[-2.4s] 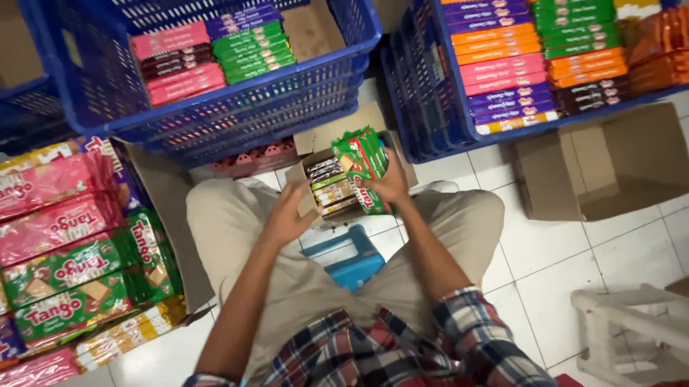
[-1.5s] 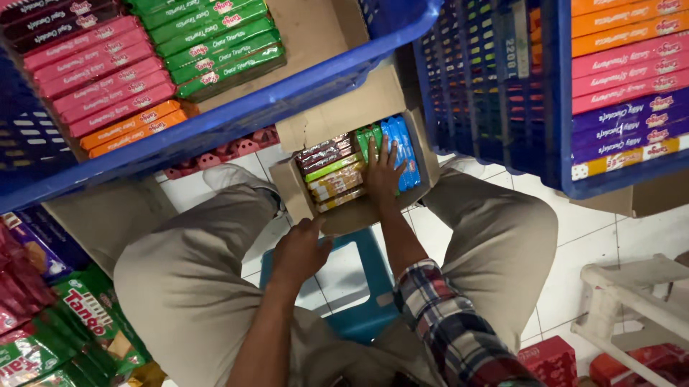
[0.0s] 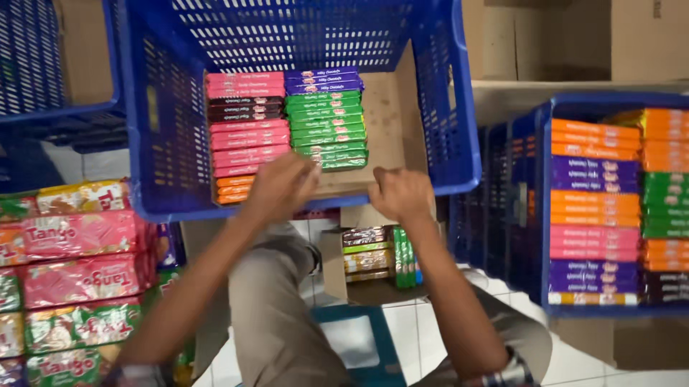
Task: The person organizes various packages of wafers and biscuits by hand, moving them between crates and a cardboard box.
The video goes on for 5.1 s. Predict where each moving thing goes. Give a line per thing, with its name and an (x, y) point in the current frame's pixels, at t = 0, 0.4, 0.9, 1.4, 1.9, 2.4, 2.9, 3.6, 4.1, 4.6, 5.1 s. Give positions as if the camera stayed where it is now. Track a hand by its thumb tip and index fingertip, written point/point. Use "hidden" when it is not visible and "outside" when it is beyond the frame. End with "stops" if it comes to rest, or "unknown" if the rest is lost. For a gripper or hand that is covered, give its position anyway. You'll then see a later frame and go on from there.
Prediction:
bundle of green wafer packs: (331, 157) (331, 157) (328, 152) (329, 137) (329, 135) (393, 353) (405, 299) (377, 262) (380, 251) (385, 250) (385, 257)
left hand: (319, 184)/(307, 187) (320, 184)/(340, 151) (334, 171)/(352, 152) (325, 168)/(339, 129) (318, 177)/(298, 117) (374, 367)/(361, 313) (351, 323)/(345, 296) (354, 318)/(342, 295) (358, 318)/(345, 297) (357, 309)/(348, 291) (365, 303)/(364, 287)
right hand: (375, 185)/(386, 187) (370, 189)/(377, 189) (373, 194)/(379, 191) (371, 186)/(379, 184) (368, 188)/(377, 155) (382, 365)/(435, 287) (394, 307)/(426, 276) (363, 272)/(384, 245) (377, 273)/(378, 249) (374, 254)/(384, 240) (375, 177)/(381, 175)

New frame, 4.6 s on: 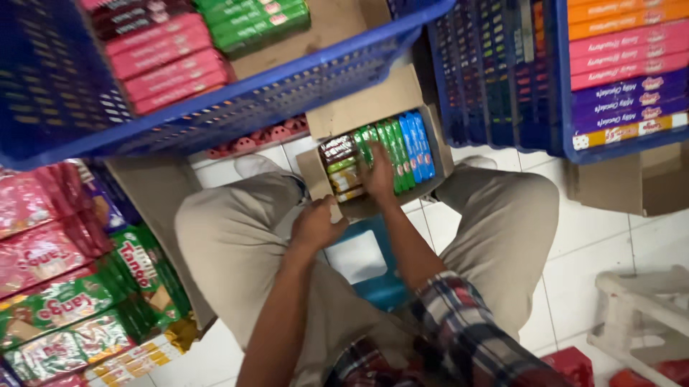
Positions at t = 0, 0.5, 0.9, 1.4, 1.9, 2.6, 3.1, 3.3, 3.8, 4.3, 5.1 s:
bundle of green wafer packs: (258, 24) (258, 24) (258, 24) (257, 30) (257, 27) (174, 74) (355, 216) (395, 200) (357, 170) (352, 159) (352, 171)
left hand: (350, 220)/(337, 204) (353, 208)/(348, 191) (258, 28)/(256, 12) (278, 54)/(288, 25) (270, 22)/outside (193, 126)/(94, 53) (318, 231)/(303, 199) (318, 237)/(314, 221) (316, 217)/(307, 213) (321, 217)/(311, 208) (335, 208)/(332, 197)
right hand: (357, 158)/(365, 138) (313, 35)/(324, 34) (317, 48)/(332, 51) (306, 57)/(316, 53) (299, 50)/(308, 41) (282, 64)/outside (363, 239)/(387, 159) (390, 208)/(428, 163) (347, 184)/(366, 145) (345, 165)/(341, 141) (325, 145)/(326, 142)

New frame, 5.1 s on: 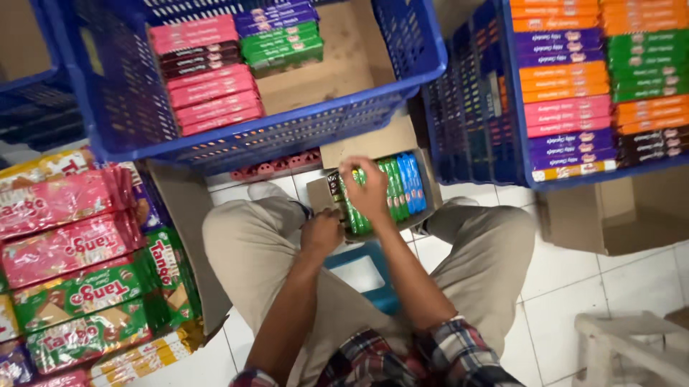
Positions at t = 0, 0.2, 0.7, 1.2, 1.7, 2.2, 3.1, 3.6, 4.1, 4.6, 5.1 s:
bundle of green wafer packs: (282, 47) (282, 47) (282, 47) (277, 47) (284, 67) outside (398, 198) (414, 176) (416, 174) (417, 182) (417, 182)
left hand: (342, 229)/(340, 221) (349, 227)/(345, 218) (308, 188)/(316, 188) (283, 66)/(286, 31) (288, 68)/(294, 48) (294, 22)/outside (323, 268)/(311, 247) (331, 263)/(316, 257) (334, 259)/(316, 255) (342, 254)/(325, 250) (291, 145)/(293, 145)
right hand: (342, 171)/(344, 169) (316, 111)/(317, 104) (313, 102)/(327, 109) (303, 112)/(321, 112) (303, 111)/(318, 110) (299, 111)/(312, 69) (404, 218)/(419, 183) (408, 196)/(429, 175) (407, 196)/(426, 172) (354, 142)/(359, 132) (318, 91)/(321, 87)

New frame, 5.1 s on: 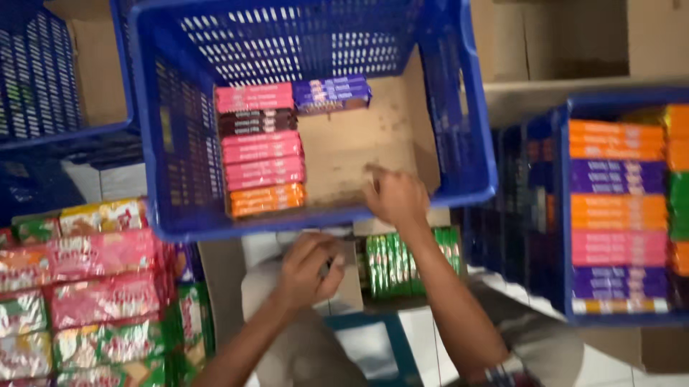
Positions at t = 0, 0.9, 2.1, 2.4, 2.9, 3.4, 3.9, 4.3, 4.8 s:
bundle of purple wafer packs: (332, 94) (336, 92) (453, 307) (435, 289) (426, 268) stops
left hand: (338, 259)/(339, 254) (335, 105)/(340, 76) (346, 352)/(337, 327) (350, 357)/(333, 340) (356, 357)/(335, 338) (355, 352)/(336, 336) (364, 350)/(344, 337) (360, 343)/(344, 338) (295, 174)/(291, 176)
right hand: (370, 189)/(372, 182) (366, 204)/(381, 206) (440, 317)/(483, 276) (424, 297)/(450, 267) (416, 281)/(433, 257) (412, 285)/(432, 258) (387, 283)/(400, 255) (333, 209)/(337, 202) (342, 202)/(351, 204)

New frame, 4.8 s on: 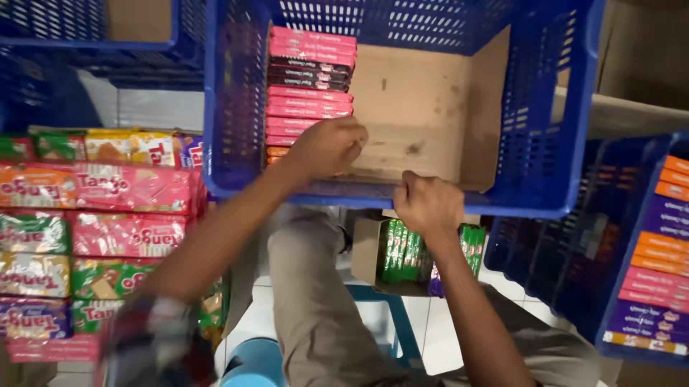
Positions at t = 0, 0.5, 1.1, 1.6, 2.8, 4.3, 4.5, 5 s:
bundle of orange wafer packs: (280, 156) (298, 150) (301, 155) (327, 185) (411, 323) hidden (419, 281) (419, 281)
left hand: (364, 151)/(359, 153) (357, 152)/(354, 160) (319, 161)/(332, 136) (308, 217)/(311, 145) (342, 348)/(337, 342) (377, 325)/(373, 322) (377, 317)/(380, 313) (318, 149)/(325, 129)
right hand: (403, 190)/(410, 194) (400, 190)/(412, 193) (401, 191)/(410, 193) (388, 202)/(417, 152) (400, 320)/(422, 307) (395, 203)/(404, 201) (385, 182)/(392, 185) (383, 197)/(391, 198)

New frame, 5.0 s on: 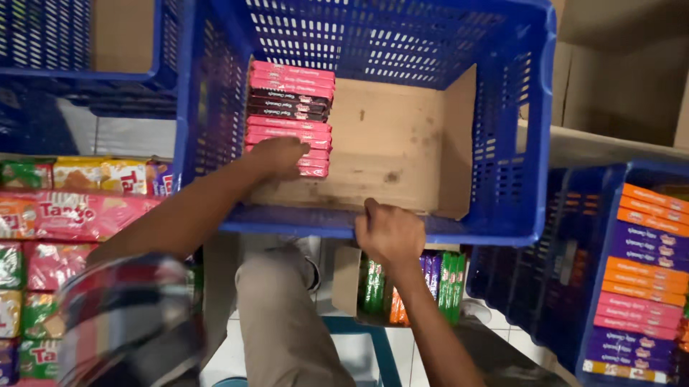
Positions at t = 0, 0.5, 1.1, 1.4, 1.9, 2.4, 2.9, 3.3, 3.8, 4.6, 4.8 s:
bundle of pink wafer packs: (289, 161) (286, 167) (341, 135) (349, 198) (395, 351) (387, 304) (386, 284) (386, 288) (379, 301) stops
left hand: (303, 175)/(310, 155) (308, 177)/(317, 160) (326, 173)/(322, 116) (335, 263)/(303, 173) (359, 385)/(330, 320) (333, 361)/(331, 341) (335, 353)/(331, 338) (342, 353)/(338, 338) (371, 368)/(370, 360) (296, 152)/(311, 125) (301, 168)/(313, 138)
right hand: (365, 221)/(374, 222) (364, 226)/(372, 226) (353, 234)/(367, 207) (394, 230)/(404, 185) (407, 379)/(425, 314) (373, 312)/(397, 283) (373, 296)/(390, 277) (364, 306)/(389, 282) (373, 233)/(384, 231) (364, 229)/(376, 226) (366, 232)/(376, 230)

